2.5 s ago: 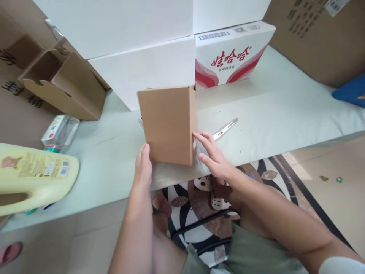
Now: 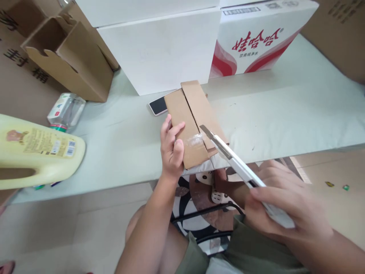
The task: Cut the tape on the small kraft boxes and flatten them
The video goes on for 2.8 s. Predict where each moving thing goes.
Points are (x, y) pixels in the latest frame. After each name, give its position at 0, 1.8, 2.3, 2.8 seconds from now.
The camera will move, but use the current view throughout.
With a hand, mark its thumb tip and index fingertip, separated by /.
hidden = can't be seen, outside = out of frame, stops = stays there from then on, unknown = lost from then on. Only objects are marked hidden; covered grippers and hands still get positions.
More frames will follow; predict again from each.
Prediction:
white utility knife: (245, 174) (227, 176) (231, 185) (266, 125)
right hand: (244, 186)/(243, 196) (234, 218)/(223, 211) (235, 218)/(225, 213) (243, 153)/(245, 153)

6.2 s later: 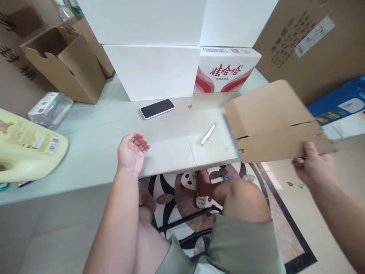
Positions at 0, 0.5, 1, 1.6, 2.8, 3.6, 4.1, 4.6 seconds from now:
small kraft box: (208, 111) (256, 82) (256, 82) (256, 82) (256, 82) hidden hidden hidden
small kraft box: (66, 67) (66, 67) (66, 67) (66, 67) (66, 67) (130, 140) (160, 153) (163, 150)
left hand: (133, 134)/(140, 136) (138, 129)/(145, 130) (127, 130)/(134, 134) (118, 128)/(131, 136) (94, 133)/(95, 155) (48, 146)/(58, 149) (101, 145)/(120, 140) (124, 142)/(133, 142)

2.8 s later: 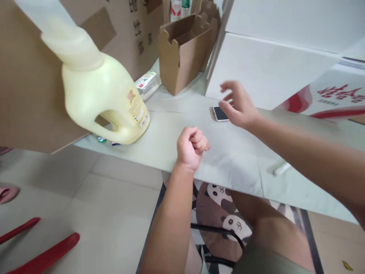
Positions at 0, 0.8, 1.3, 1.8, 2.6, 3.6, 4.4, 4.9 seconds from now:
small kraft box: (184, 55) (229, 143) (280, 181) (279, 176) (262, 172) (272, 148) (267, 144) (261, 148)
left hand: (197, 123)/(187, 144) (162, 122)/(162, 125) (237, 151)/(241, 147) (243, 150)/(233, 147) (241, 153)/(244, 148) (222, 137)/(223, 144) (223, 138)/(222, 144) (226, 147)/(221, 149)
right hand: (218, 102)/(220, 95) (307, 169)/(281, 172) (306, 210)/(295, 191) (329, 219)/(319, 192) (306, 201)/(297, 185) (298, 205)/(298, 169) (282, 195)/(289, 173) (276, 186)/(272, 180)

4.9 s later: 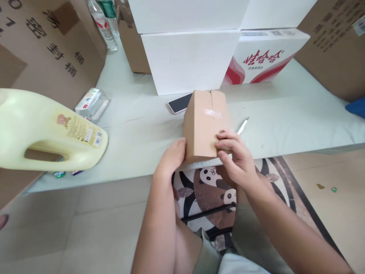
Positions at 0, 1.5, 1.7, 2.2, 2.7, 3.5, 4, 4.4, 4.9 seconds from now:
small kraft box: (206, 126) (196, 127) (195, 127) (195, 127) (192, 127) (192, 128) (193, 127) (184, 127) (188, 125)
white utility knife: (242, 126) (251, 127) (242, 122) (243, 134) (230, 130) (219, 130) (249, 145) (244, 143) (238, 131)
left hand: (184, 136)/(184, 139) (183, 131)/(190, 124) (186, 131)/(191, 124) (185, 131)/(190, 124) (182, 132)/(191, 127) (183, 134)/(193, 128) (181, 133)/(190, 127) (168, 136)/(175, 129) (160, 131)/(161, 129)
right hand: (219, 152)/(214, 148) (240, 139)/(242, 133) (236, 132)/(235, 133) (232, 127)/(237, 132) (206, 122)/(206, 115) (201, 124)/(196, 123) (226, 134)/(216, 131) (234, 149)/(242, 131) (220, 153)/(219, 139)

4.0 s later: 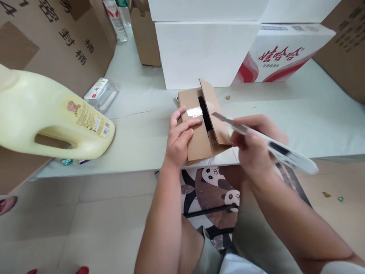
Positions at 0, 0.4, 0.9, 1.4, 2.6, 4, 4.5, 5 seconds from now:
small kraft box: (204, 122) (196, 121) (197, 119) (198, 117) (227, 144) (254, 183) (240, 183) (250, 162)
white utility knife: (267, 143) (252, 143) (248, 133) stops
left hand: (191, 127)/(200, 122) (177, 130)/(184, 123) (169, 124)/(170, 122) (177, 127)/(169, 120) (185, 139)/(182, 133) (233, 142)/(223, 136) (228, 131)/(228, 143) (219, 130)/(214, 129)
right hand: (243, 130)/(231, 127) (242, 148)/(252, 130) (228, 152)/(227, 137) (219, 136)/(219, 126) (289, 148)/(280, 149) unknown

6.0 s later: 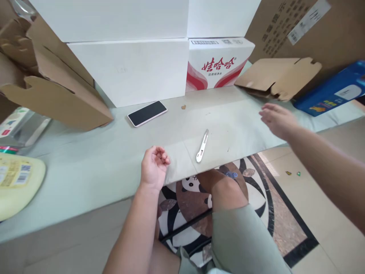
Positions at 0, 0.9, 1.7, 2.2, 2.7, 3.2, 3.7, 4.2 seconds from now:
small kraft box: (54, 90) (54, 90) (54, 90) (54, 90) (68, 82) (165, 165) (163, 167) (171, 168)
left hand: (157, 145)/(162, 152) (158, 139)/(165, 145) (139, 144)/(151, 149) (91, 164)/(109, 166) (52, 174)/(72, 173) (39, 181)/(77, 152) (46, 179)/(84, 162) (78, 181)/(103, 182)
right hand: (262, 111)/(266, 110) (255, 110)/(254, 106) (246, 106)/(245, 109) (119, 115)/(113, 114) (80, 105)/(83, 107) (204, 180)/(191, 189) (195, 181)/(188, 176) (196, 173)/(208, 150)

